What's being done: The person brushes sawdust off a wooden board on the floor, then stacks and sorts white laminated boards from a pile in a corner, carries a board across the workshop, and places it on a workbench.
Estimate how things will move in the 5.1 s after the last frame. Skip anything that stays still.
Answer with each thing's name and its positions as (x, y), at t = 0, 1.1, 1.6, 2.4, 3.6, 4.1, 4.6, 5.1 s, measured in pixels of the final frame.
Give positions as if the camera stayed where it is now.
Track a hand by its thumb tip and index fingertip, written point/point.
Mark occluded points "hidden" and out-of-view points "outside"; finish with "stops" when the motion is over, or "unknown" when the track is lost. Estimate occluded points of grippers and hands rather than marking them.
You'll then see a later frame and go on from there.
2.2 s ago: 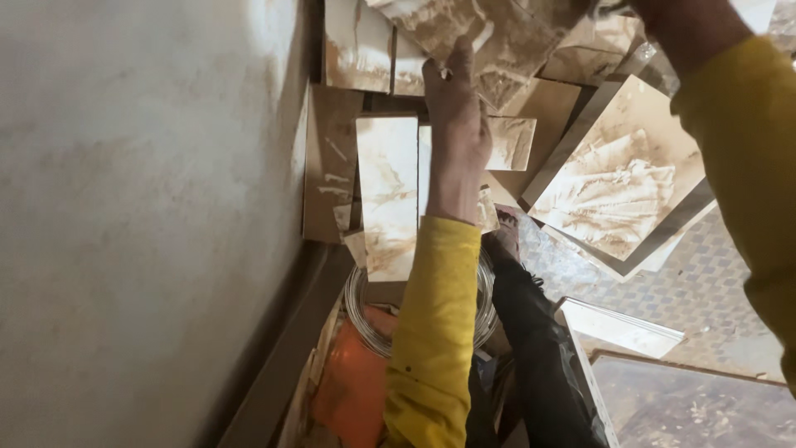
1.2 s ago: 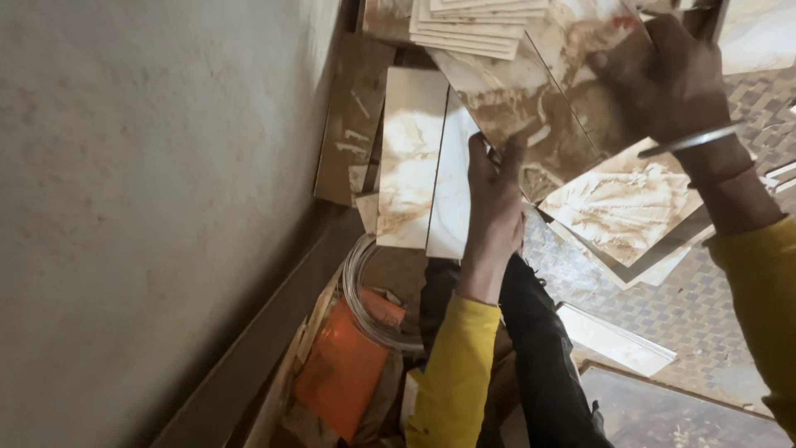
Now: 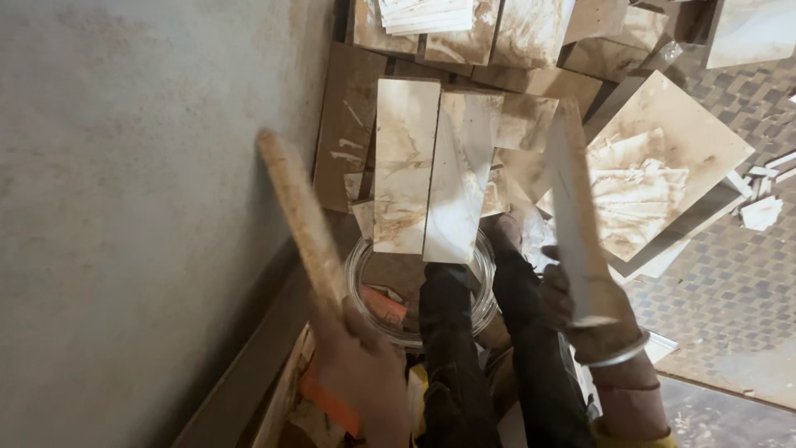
dusty white marbled board: (302, 224) (398, 166) (428, 169) stops
dusty white board with small red mark: (578, 212) (458, 170) (466, 171) stops
stack of small white square panels: (427, 15) (427, 15) outside (600, 14) (621, 174) stops
white board with orange and grey vein: (373, 34) (373, 34) (373, 34) (373, 34) outside outside outside (410, 11)
white board with brown dust patches: (458, 44) (458, 44) (458, 44) (458, 44) (458, 44) outside outside (449, 28)
dusty white board with red streak: (532, 31) (532, 31) (532, 31) (532, 31) outside outside outside outside
left hand: (347, 305)/(312, 291) (378, 223)/(363, 187) outside (577, 49)/(553, 14) outside outside outside outside
right hand: (567, 254)/(559, 250) (463, 230)/(492, 188) outside (619, 57)/(634, 18) (489, 23)/outside outside outside outside

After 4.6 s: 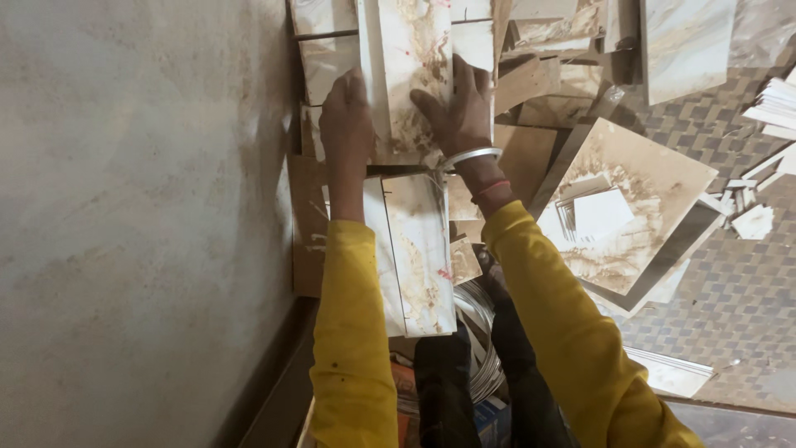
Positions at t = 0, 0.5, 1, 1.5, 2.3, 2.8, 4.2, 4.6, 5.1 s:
white board with orange and grey vein: (372, 68) (351, 125) (324, 198) (351, 252) (359, 250) (355, 256) (356, 277) stops
white board with brown dust patches: (388, 120) (352, 179) (310, 250) (366, 353) hidden hidden hidden hidden hidden
dusty white board with red streak: (417, 68) (409, 78) (379, 237) (423, 255) (419, 233) (417, 229) (417, 229) (417, 229) hidden
white board with bold orange pattern: (470, 139) (470, 139) (470, 139) (470, 139) (470, 139) (402, 52) (550, 179) (435, 263) (414, 288)
left hand: (361, 66)/(361, 64) (368, 22)/outside (363, 261)/(334, 228) (345, 259)/(316, 233) (386, 246)/(321, 207) (385, 241)/(323, 212) (391, 232)/(328, 194) (388, 241)/(326, 199) (381, 242)/(329, 204)
right hand: (403, 88)/(450, 36) (420, 68)/outside (433, 280)/(429, 222) (446, 233)/(443, 212) (429, 222)/(458, 214) (457, 85)/outside (533, 194)/(582, 109) (420, 264)/(413, 233) (429, 299)/(402, 280)

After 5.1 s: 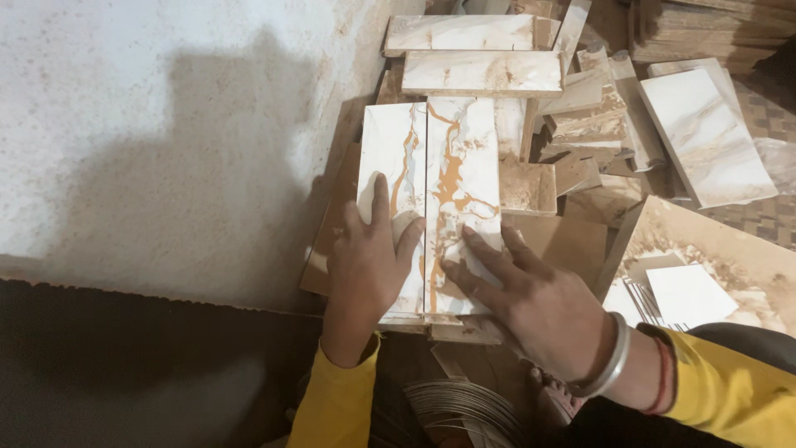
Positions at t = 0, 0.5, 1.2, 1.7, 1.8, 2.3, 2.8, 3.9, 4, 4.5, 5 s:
white board with bold orange pattern: (463, 203) (462, 223) (462, 223) (462, 223) (462, 223) (462, 223) (462, 223) (462, 223) (462, 223) hidden hidden
white board with faint beige marbling: (481, 71) (481, 71) (471, 82) (504, 99) (459, 134) (397, 210) (390, 207) (391, 209) (391, 209) (390, 202) (389, 195)
white board with grey swirl marbling: (460, 32) (460, 32) (460, 32) (460, 32) (460, 32) (460, 32) (460, 32) (536, 61) (516, 61) (463, 204) (465, 192)
left hand: (422, 223)/(376, 176) (409, 239)/(371, 190) (419, 239)/(378, 186) (415, 220)/(372, 173) (400, 210)/(354, 170) (381, 206)/(361, 179) (370, 214)/(360, 173) (357, 211)/(350, 180) (357, 209)/(353, 177) (355, 209)/(353, 178) (347, 203)/(381, 193)
right hand: (473, 313)/(442, 260) (525, 205)/(512, 182) (496, 121)/(506, 70) (512, 160)/(521, 89) (467, 193)/(477, 130) (390, 241)/(403, 178) (463, 64)/(475, 41) (539, 96)/(536, 58) (534, 132)/(536, 85) (451, 251)/(475, 181) (491, 174)/(483, 168)

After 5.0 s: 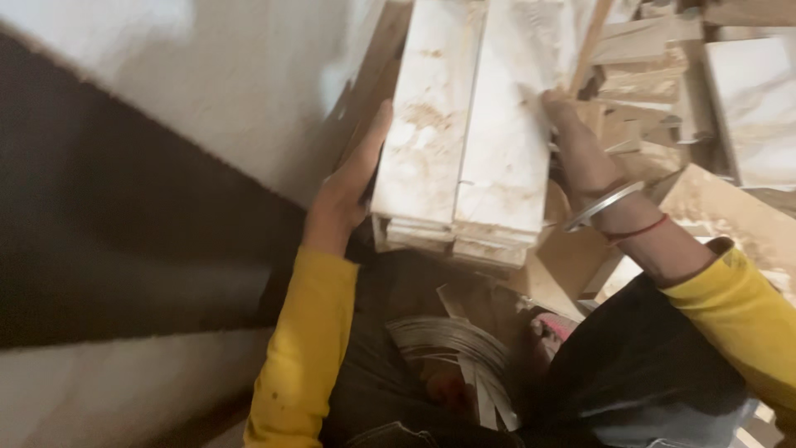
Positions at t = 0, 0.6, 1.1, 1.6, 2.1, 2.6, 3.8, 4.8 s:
white board with faint beige marbling: (429, 112) (415, 132) (402, 174) (570, 72) hidden hidden hidden hidden
white board with grey swirl marbling: (510, 118) (500, 132) (474, 167) outside hidden hidden hidden hidden
left hand: (388, 105)/(421, 110) (384, 130)/(406, 134) (380, 202)/(399, 209) (612, 20)/(579, 61) unknown
right hand: (543, 99)/(530, 101) (526, 102)/(487, 106) (491, 123)/(500, 128) outside/(752, 65) unknown

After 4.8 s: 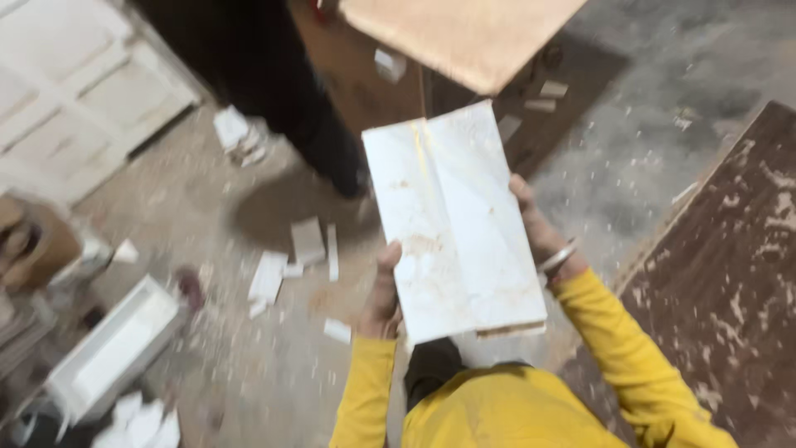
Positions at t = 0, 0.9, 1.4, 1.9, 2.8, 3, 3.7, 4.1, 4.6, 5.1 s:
white board with faint beige marbling: (420, 230) (270, 233) (151, 301) (27, 267) (15, 54) (20, 16) outside outside outside outside
white board with grey swirl marbling: (486, 218) (311, 181) (189, 252) (63, 227) (52, 48) (61, 24) outside outside outside outside
left hand: (394, 244)/(427, 233) (260, 250)/(291, 231) (126, 321)/(167, 297) outside/(38, 263) outside/(33, 55) (4, 16)/(48, 12) outside outside outside outside
right hand: (515, 182)/(468, 190) (306, 140)/(295, 179) (184, 208)/(189, 238) (71, 191)/(87, 214) (63, 28)/(92, 48) (69, 4)/(100, 23) outside outside outside outside

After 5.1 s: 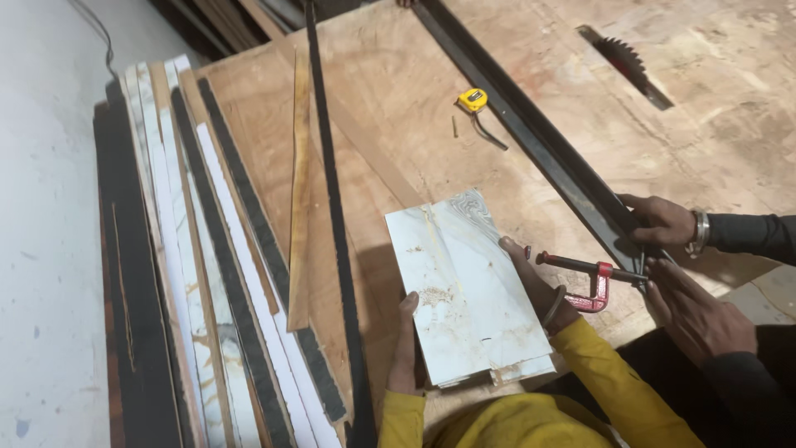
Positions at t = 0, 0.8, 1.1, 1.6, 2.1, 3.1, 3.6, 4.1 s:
white board with faint beige marbling: (438, 296) (411, 296) (410, 295) (405, 283) (380, 250) (371, 259) (365, 266) (384, 229)
white board with grey swirl marbling: (493, 281) (464, 279) (465, 279) (459, 262) (431, 228) (425, 215) (421, 208) (433, 202)
left hand: (414, 297)/(436, 285) (384, 292)/(400, 285) (384, 290)/(405, 279) (384, 284)/(399, 272) (375, 252)/(373, 247) (445, 360)/(416, 342) (397, 313)/(356, 291) (356, 237)/(362, 222)
right hand: (503, 243)/(472, 259) (485, 250)/(467, 252) (583, 255)/(566, 220) (471, 220)/(447, 230) (423, 210)/(433, 201) (417, 316)/(419, 260) (430, 237)/(434, 216) (444, 186)/(427, 191)

